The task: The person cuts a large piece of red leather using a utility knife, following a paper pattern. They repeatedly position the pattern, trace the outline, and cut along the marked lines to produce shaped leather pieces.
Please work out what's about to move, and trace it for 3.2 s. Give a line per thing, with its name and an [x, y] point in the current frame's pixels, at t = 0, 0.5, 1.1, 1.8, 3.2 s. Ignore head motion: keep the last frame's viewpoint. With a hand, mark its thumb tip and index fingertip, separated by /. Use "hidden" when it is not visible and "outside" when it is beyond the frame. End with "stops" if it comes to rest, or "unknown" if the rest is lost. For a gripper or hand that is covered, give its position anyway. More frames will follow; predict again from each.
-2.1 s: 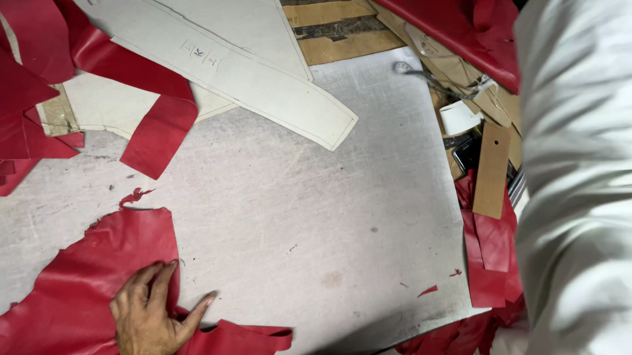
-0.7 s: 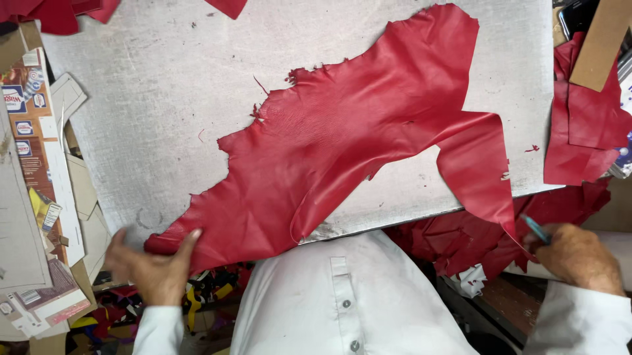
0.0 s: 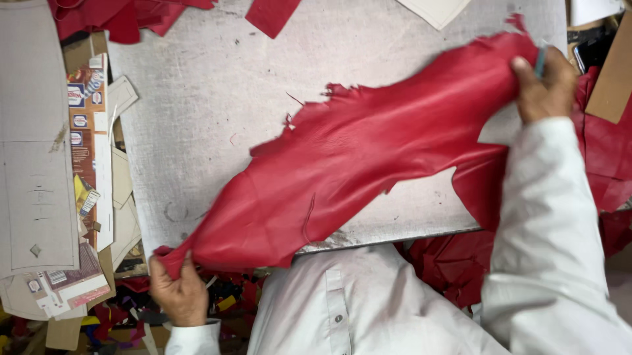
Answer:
large red leather hide: [346, 153] [327, 242] [323, 133] [285, 128] [314, 132]
blue utility knife: [540, 62] [527, 83] [512, 106] stops
left hand: [191, 248]/[185, 248] [12, 215]/[7, 229] [178, 128]/[154, 139] [177, 241]/[129, 225] [165, 201]/[151, 188]
right hand: [510, 56]/[518, 47] [583, 167]/[592, 164] [416, 140]/[454, 83] [289, 193]/[268, 131] [192, 266]/[170, 197]

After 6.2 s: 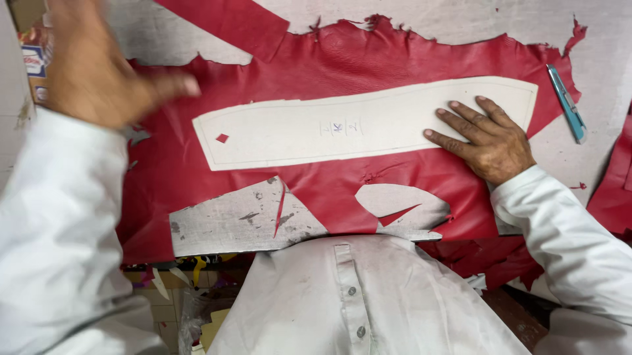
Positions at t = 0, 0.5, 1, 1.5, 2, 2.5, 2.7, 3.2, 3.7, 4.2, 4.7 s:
long curved white paper pattern: [360, 124] [360, 119] [369, 126] [381, 119] [377, 125] [367, 131] [364, 129] [375, 125] [377, 122] stops
long red leather strip: [227, 22] [227, 22] [227, 22] [227, 22] outside hidden hidden hidden hidden hidden hidden
left hand: [178, 95]/outside [236, 177]/[220, 118] [248, 179]/[237, 133] outside outside unknown
right hand: [450, 140]/[426, 128] [485, 139]/[511, 104] [502, 143]/[524, 113] [494, 133]/[531, 103] [494, 140]/[529, 110] [498, 142]/[534, 108] [497, 143]/[566, 104] [513, 135]/[576, 104] [518, 126]/[563, 99] [508, 130]/[550, 96] [510, 131]/[540, 102]

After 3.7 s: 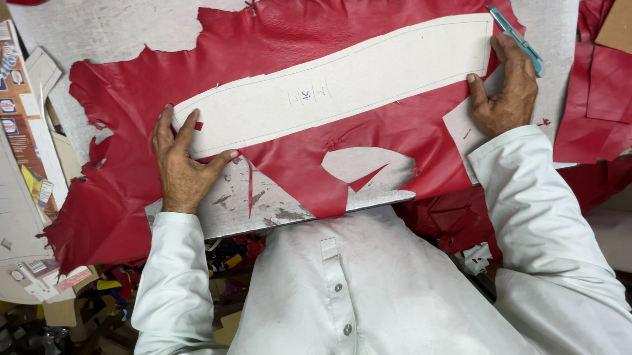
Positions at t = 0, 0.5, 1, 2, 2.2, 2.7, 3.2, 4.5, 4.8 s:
blue utility knife: [515, 38] [515, 38] [515, 38] [514, 33] [511, 13] [498, 42] [487, 85] [486, 67] [486, 67]
left hand: [237, 156]/[197, 112] [242, 147]/[197, 109] [241, 152]/[192, 101] [272, 127]/[235, 82] [400, 92]/[410, 65] [467, 68]/[473, 20] [467, 65]/[478, 17] [227, 151]/[200, 120] [227, 152]/[200, 125]
right hand: [471, 71]/[505, 33] [463, 77]/[494, 33] [464, 76]/[484, 41] [506, 44]/[534, 16] [516, 28]/[532, 0] [496, 48]/[510, 20] [489, 77]/[492, 57] [447, 85]/[481, 48] [447, 85]/[482, 41]

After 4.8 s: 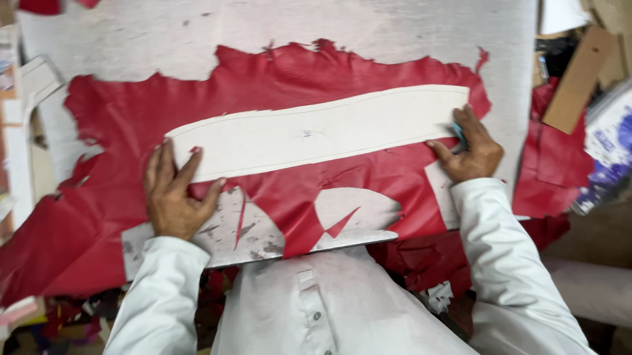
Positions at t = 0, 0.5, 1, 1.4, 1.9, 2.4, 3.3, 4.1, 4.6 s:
blue utility knife: [459, 133] [457, 133] [333, 106] [203, 114] [261, 108] [339, 102] [503, 97] [198, 182] [179, 152]
long curved white paper pattern: [321, 131] [322, 132] [318, 130] [314, 131] [317, 128] [321, 131] [317, 141] [315, 131] [305, 132]
left hand: [221, 182]/[199, 153] [222, 180]/[200, 153] [234, 164]/[200, 147] [244, 174]/[202, 151] [245, 174]/[199, 151] [244, 175]/[198, 153] [238, 181]/[193, 163] [211, 129]/[220, 130] [206, 131]/[232, 132]
right hand: [427, 144]/[457, 112] [428, 147]/[457, 116] [343, 113]/[332, 99] [189, 131]/[169, 121] [253, 115]/[234, 108] [325, 107]/[306, 102] [487, 91]/[485, 95] [197, 188]/[191, 167] [176, 153]/[169, 136]

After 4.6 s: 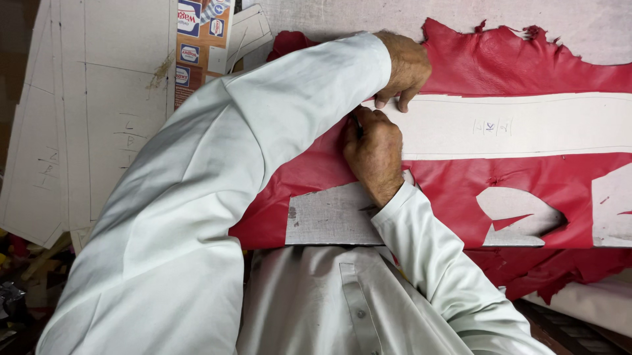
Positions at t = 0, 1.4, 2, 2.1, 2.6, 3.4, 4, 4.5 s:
blue utility knife: [358, 126] [531, 166] [628, 159] outside outside outside outside outside
long curved white paper pattern: [509, 126] [505, 127] [514, 127] [519, 126] [517, 127] [523, 126] outside outside
left hand: [378, 108]/[402, 111] [399, 131]/[444, 119] [477, 176]/[534, 127] [482, 177]/[539, 126] [461, 161]/[493, 89] [431, 161]/[463, 78] outside [405, 155]/[379, 87]
right hand: [355, 126]/[354, 108] [509, 175]/[493, 156] [609, 171]/[594, 153] outside/[622, 154] outside outside outside [614, 114]/outside

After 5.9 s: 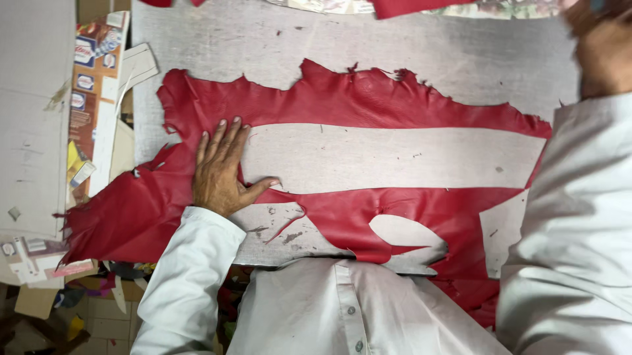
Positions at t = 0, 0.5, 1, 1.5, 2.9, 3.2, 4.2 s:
large red leather hide: [331, 101] [322, 208] [357, 141] [342, 137] [320, 177] [333, 162] [327, 176]
blue utility knife: hidden [496, 262] [534, 199] [497, 165] hidden [439, 240] [535, 228]
brown rectangular cardboard template: outside outside outside outside hidden [396, 202] [399, 200]
left hand: [278, 182]/[245, 127] [321, 211]/[308, 205] [233, 170]/[220, 181] [250, 176]/[223, 159] [366, 229]/[350, 165] [348, 218]/[357, 174] [360, 219]/[376, 203]

